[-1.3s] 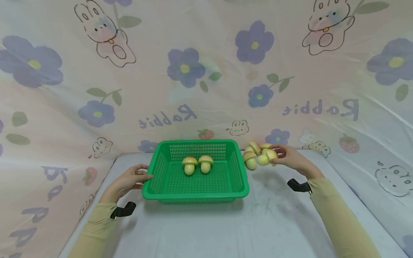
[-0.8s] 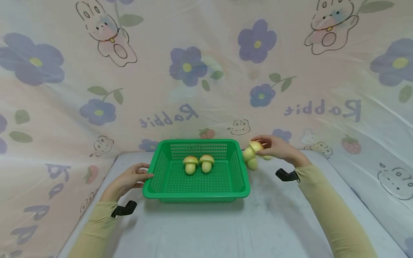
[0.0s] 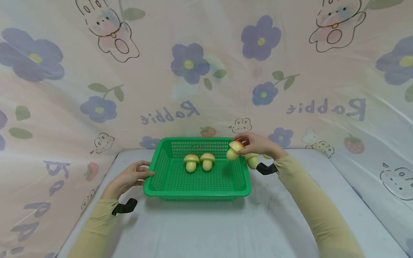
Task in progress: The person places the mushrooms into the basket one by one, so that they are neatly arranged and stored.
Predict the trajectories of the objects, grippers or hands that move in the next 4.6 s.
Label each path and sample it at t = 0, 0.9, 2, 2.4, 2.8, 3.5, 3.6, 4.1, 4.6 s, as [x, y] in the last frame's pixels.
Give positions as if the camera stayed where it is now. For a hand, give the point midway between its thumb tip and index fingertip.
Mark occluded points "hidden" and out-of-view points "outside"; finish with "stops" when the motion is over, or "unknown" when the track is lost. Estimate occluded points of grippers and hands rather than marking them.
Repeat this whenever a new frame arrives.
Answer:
yellow toy mushroom: [235, 150] [223, 158] stops
right hand: [236, 148] [225, 156] [222, 158] [222, 156] [222, 155] [224, 154] [224, 154] [224, 150] [233, 140]

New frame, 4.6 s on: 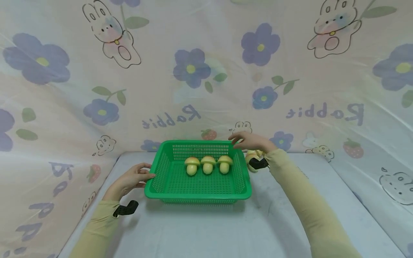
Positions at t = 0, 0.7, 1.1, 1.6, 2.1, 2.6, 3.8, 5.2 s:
yellow toy mushroom: [252, 161] [252, 161] [252, 161] [252, 161] [252, 161] [253, 162] [253, 161] [269, 170]
right hand: [233, 144] [256, 145] [264, 150] [266, 155] [262, 159] [259, 159] [254, 156] [271, 165]

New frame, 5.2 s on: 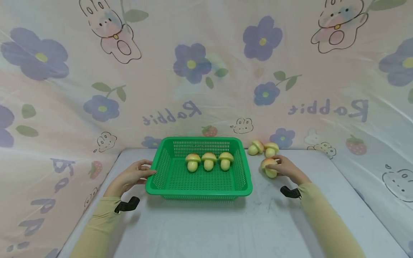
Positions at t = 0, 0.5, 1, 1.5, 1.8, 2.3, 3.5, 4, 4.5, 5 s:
yellow toy mushroom: [270, 168] [273, 167] [268, 159] [256, 152] [246, 152] [227, 152] [199, 167] [197, 174] [197, 178] [194, 178]
right hand: [272, 163] [275, 162] [269, 154] [256, 149] [245, 149] [225, 150] [198, 163] [196, 169] [197, 176] [194, 174]

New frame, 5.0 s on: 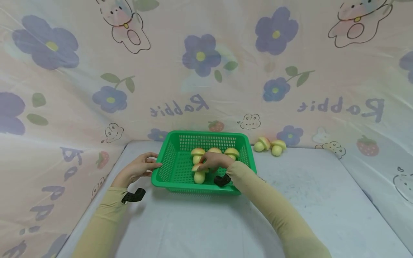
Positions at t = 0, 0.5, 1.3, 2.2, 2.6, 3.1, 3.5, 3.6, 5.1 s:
right hand: [199, 169] [198, 167] [200, 166] [233, 138] [257, 135] [283, 143] [288, 152] [288, 153] [287, 143]

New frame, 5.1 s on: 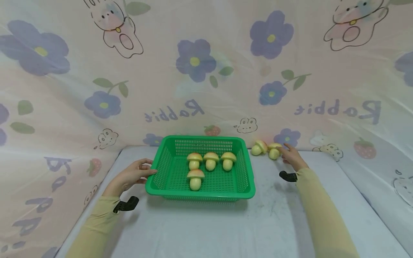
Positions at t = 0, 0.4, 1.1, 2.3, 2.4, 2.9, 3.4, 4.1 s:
yellow toy mushroom: [275, 150] [275, 151] [275, 155] [275, 162] [276, 162] [272, 155] [259, 152] [236, 155]
right hand: [284, 144] [281, 144] [279, 147] [279, 156] [280, 155] [276, 148] [263, 144] [239, 147]

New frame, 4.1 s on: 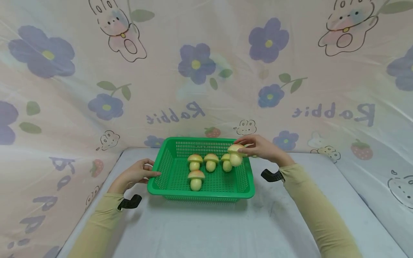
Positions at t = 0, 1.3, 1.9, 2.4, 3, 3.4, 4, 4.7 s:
yellow toy mushroom: [236, 155] [217, 171] [218, 178] [217, 179] stops
right hand: [238, 148] [215, 167] [215, 173] [213, 175] [213, 176] [212, 174] stops

